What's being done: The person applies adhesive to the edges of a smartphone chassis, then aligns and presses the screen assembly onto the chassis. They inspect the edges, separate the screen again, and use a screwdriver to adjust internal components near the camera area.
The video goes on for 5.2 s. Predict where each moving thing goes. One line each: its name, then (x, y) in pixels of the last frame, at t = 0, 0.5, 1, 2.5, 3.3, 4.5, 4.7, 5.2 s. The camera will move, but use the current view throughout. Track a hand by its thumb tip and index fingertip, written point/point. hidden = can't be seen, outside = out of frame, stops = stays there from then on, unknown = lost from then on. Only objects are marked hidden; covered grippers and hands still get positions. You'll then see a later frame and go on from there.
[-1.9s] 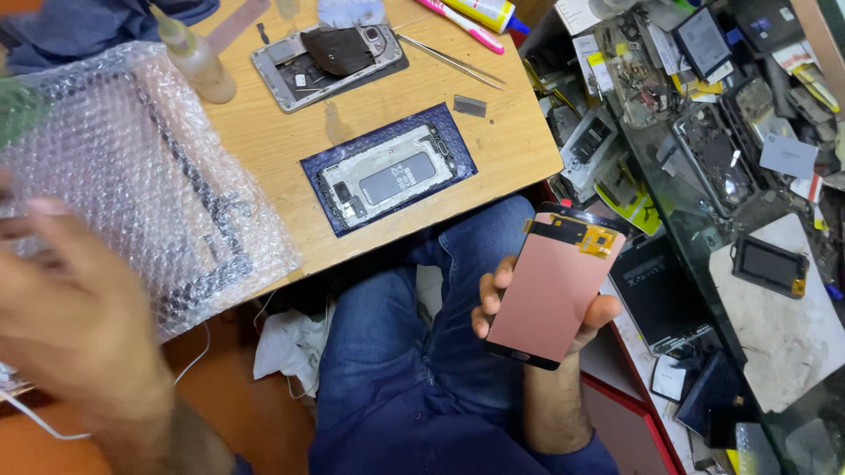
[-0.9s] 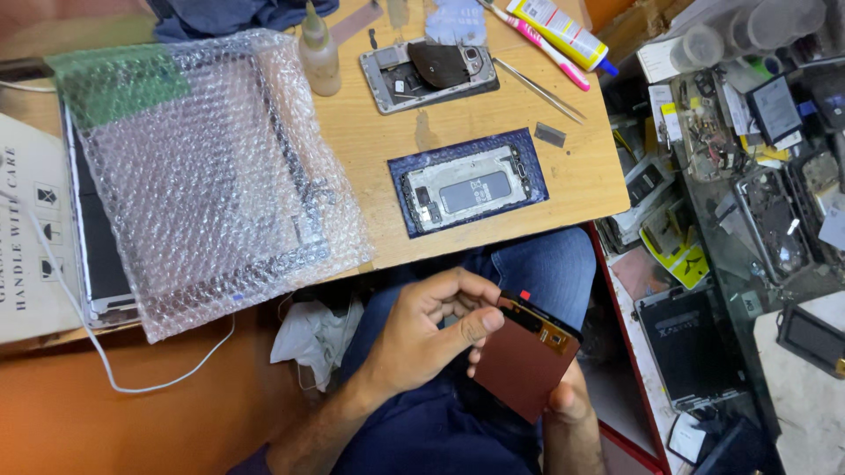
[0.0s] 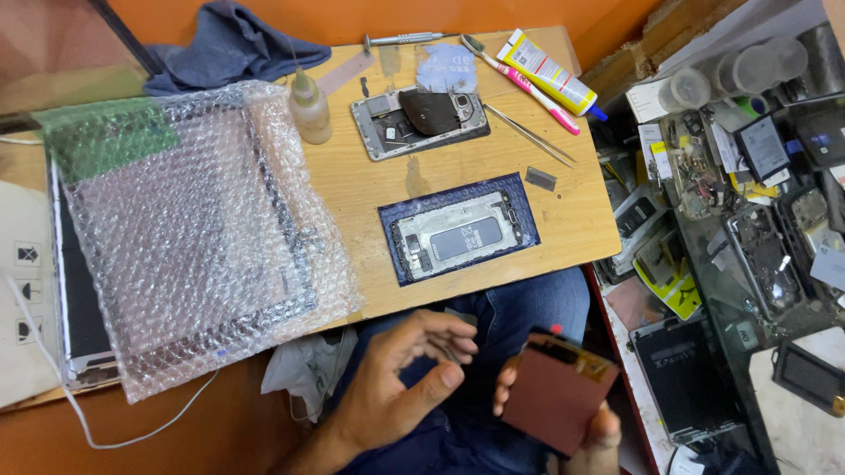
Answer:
phone screen assembly with copper-pink back: (557, 393) (571, 228) (550, 206) (629, 177) (641, 156) (552, 108) (469, 101) (420, 115)
left hand: (460, 369)/(462, 336) (406, 294)/(363, 209) (409, 288)/(374, 217) (409, 293)/(368, 220) (431, 374)/(404, 373) (451, 324)/(434, 341) (450, 321)/(433, 341) (453, 318)/(438, 336)
right hand: (617, 421)/(531, 341) (626, 238)/(539, 190) (577, 203)/(506, 155) (701, 164)/(592, 131) (705, 173)/(628, 134) (595, 74)/(542, 75) (479, 56)/(464, 68) (457, 54)/(468, 28)

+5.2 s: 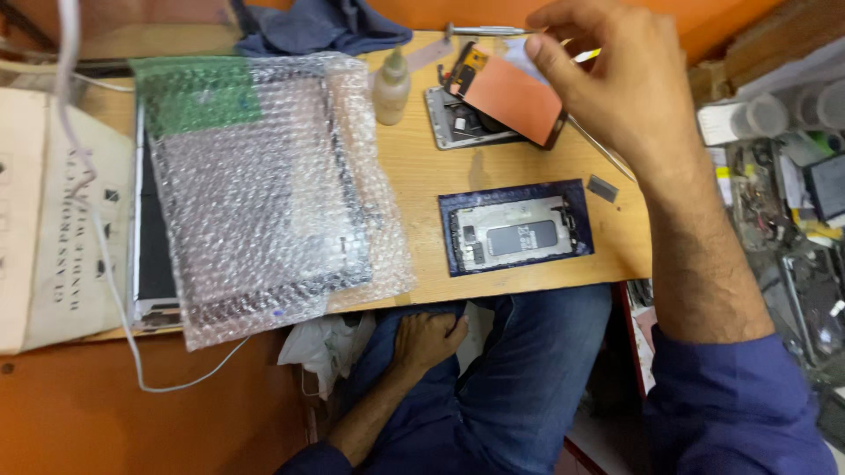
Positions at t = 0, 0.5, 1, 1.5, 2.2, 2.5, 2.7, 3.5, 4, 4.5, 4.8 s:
yellow T7000 glue tube: (586, 54) (621, 93) (626, 88) (623, 394) (627, 394) (736, 313) (685, 222) (632, 215) (631, 215) (632, 221) (637, 224)
blue glue cap with pin: hidden (632, 157) (642, 155) (550, 427) (533, 404) (479, 344) (476, 332) (462, 288) (476, 276) stops
left hand: (467, 319)/(449, 335) (466, 317)/(442, 337) (475, 329)/(451, 346) (557, 432)/(541, 395) (524, 388)/(499, 395) (478, 317)/(468, 347) (465, 276)/(451, 290) (505, 289)/(449, 273) (514, 303)/(456, 260) (503, 295)/(459, 256) (506, 299)/(464, 259)
right hand: (545, 55)/(559, 31) (634, 76)/(646, 55) (618, 98)/(644, 56) (650, 415)/(633, 383) (655, 424)/(599, 390) (781, 327)/(704, 295) (677, 209)/(660, 204) (596, 187)/(600, 193) (602, 190)/(603, 201) (604, 195)/(601, 208) (610, 198)/(606, 210)

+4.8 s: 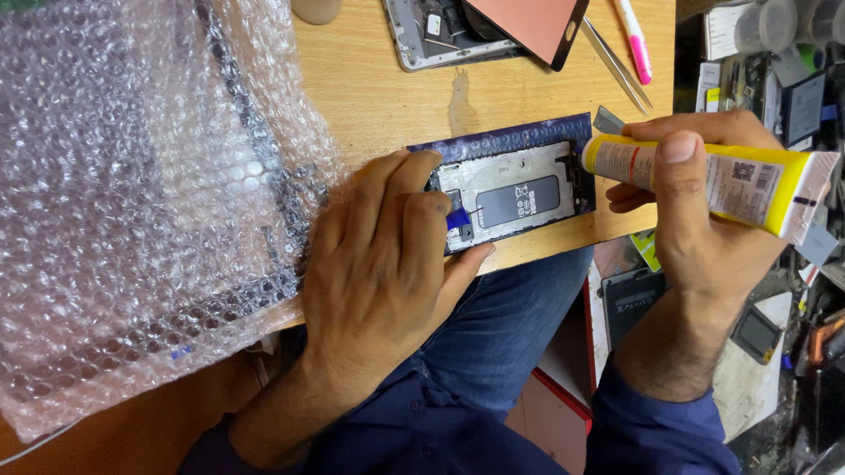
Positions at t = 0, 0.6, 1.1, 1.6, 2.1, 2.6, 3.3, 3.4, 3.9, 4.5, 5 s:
yellow T7000 glue tube: (706, 178) (718, 183) (718, 186) (763, 222) (722, 316) (733, 369) (735, 386) (733, 386) (723, 378) (766, 418) (753, 408)
blue glue cap with pin: (457, 219) (464, 219) (463, 218) (463, 218) (553, 254) (687, 390) (689, 403) (685, 400) (685, 402) (613, 375) (609, 376)
left hand: (488, 254)/(440, 199) (494, 255)/(447, 202) (492, 252)/(444, 202) (503, 258)/(445, 208) (579, 260)/(564, 242) (684, 399)/(720, 378) (686, 408)/(720, 392) (682, 406)/(716, 390) (678, 399)/(717, 391) (637, 414)/(660, 388) (641, 424)/(629, 393)
right hand: (683, 132)/(651, 144) (691, 139)/(655, 147) (701, 139)/(664, 150) (825, 212)/(767, 178) (722, 330)/(690, 272) (720, 371)/(681, 314) (716, 389)/(678, 336) (715, 388)/(677, 335) (707, 381)/(671, 329) (676, 403)/(668, 339) (670, 402)/(651, 331)

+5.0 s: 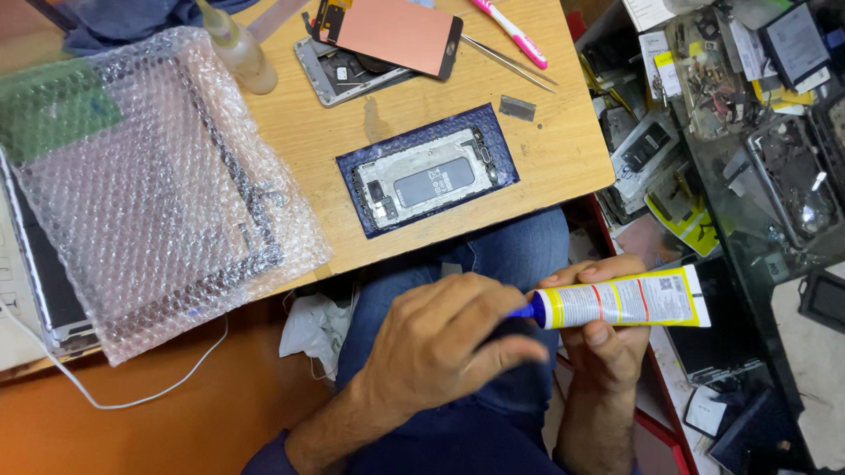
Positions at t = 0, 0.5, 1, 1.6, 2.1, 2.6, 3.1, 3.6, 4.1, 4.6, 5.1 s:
yellow T7000 glue tube: (621, 301) (646, 200) (522, 6) stops
blue glue cap with pin: (522, 311) (528, 247) (546, 157) (566, 60) stops
left hand: (531, 336)/(509, 310) (450, 293)/(411, 221) (401, 225)/(343, 150) (405, 223)/(349, 155) (407, 222)/(351, 157) (410, 222)/(352, 161) (409, 223)/(351, 162) (406, 223)/(350, 161) (402, 221)/(348, 161) (399, 218)/(348, 148) (400, 215)/(353, 145)
right hand: (597, 329)/(590, 278) (583, 213)/(583, 195) (534, 13)/outside (512, 134)/(490, 120) (505, 136)/(483, 122) (499, 144)/(475, 127) (505, 130)/(484, 122) (505, 136)/(482, 130) (502, 135)/(481, 131) (505, 132)/(481, 121) (515, 133)/(486, 119)

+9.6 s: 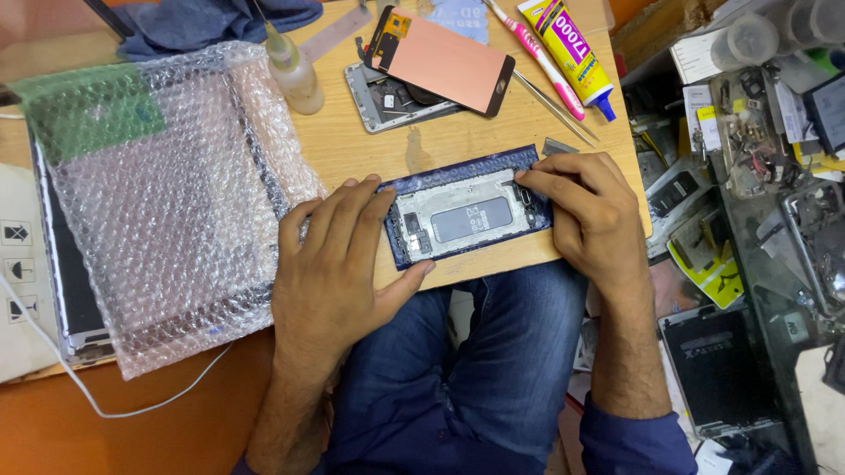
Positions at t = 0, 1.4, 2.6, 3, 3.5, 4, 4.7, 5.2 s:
phone screen assembly with copper-pink back: (440, 62) (440, 62) (440, 62) (440, 62) (440, 62) (451, 57) (533, 82) (524, 330)
left hand: (423, 267)/(386, 192) (422, 266)/(384, 191) (422, 268)/(384, 192) (423, 268)/(383, 191) (422, 269)/(382, 194) (426, 273)/(381, 200) (419, 279)/(374, 203) (415, 295)/(413, 281)
right hand: (560, 192)/(526, 175) (558, 195)/(524, 177) (557, 196)/(523, 178) (556, 194)/(523, 176) (589, 160)/(573, 150) (447, 90)/(456, 14) (554, 99)/(552, 58) (548, 343)/(552, 311)

